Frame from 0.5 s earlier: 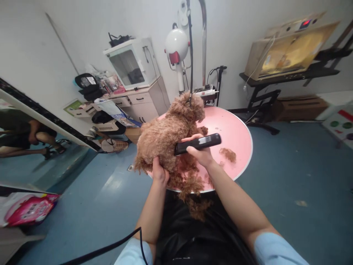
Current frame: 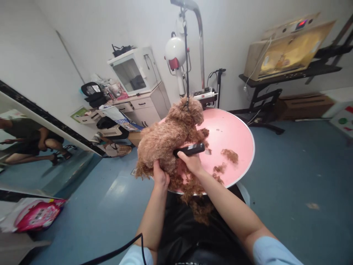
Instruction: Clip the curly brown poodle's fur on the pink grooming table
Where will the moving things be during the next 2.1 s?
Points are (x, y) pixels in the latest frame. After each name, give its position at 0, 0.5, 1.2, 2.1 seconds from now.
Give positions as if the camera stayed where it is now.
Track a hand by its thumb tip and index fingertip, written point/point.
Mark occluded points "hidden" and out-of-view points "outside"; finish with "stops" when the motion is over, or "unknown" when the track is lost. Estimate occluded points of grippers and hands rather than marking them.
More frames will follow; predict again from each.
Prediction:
right hand: (181, 152)/(185, 148) (185, 150)/(185, 142) (187, 147)/(187, 141) (185, 150)/(187, 149)

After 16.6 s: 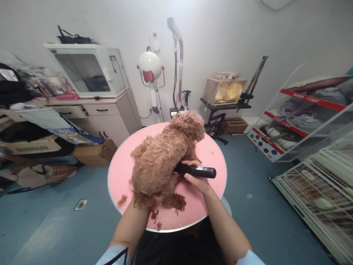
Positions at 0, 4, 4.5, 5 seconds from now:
black electric hair clipper: (195, 171) hidden (214, 193) (219, 177)

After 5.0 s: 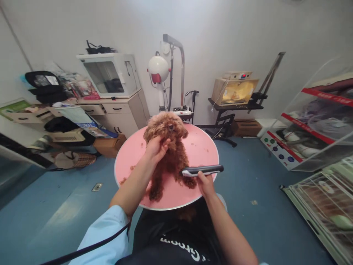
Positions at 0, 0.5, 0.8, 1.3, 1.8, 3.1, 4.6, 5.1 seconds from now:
black electric hair clipper: (202, 171) (185, 136) (177, 136) (178, 135) (177, 139) (179, 161) (175, 176) (172, 168)
curly brown poodle: (167, 150) (160, 147) (159, 147) (159, 145) (159, 144) (152, 153) (159, 156) (162, 156)
left hand: (165, 133)/(166, 130) (165, 125)/(167, 124) (166, 126)/(169, 125) (167, 128)/(166, 132) (166, 132)/(163, 137) (161, 135)/(155, 145) (154, 187)/(155, 193) (153, 199)/(154, 208)
right hand: (198, 170)/(198, 168) (173, 142)/(175, 137) (169, 145)/(172, 145) (168, 143)/(171, 141) (168, 147)/(170, 144) (163, 164)/(166, 156) (168, 176)/(172, 169) unknown

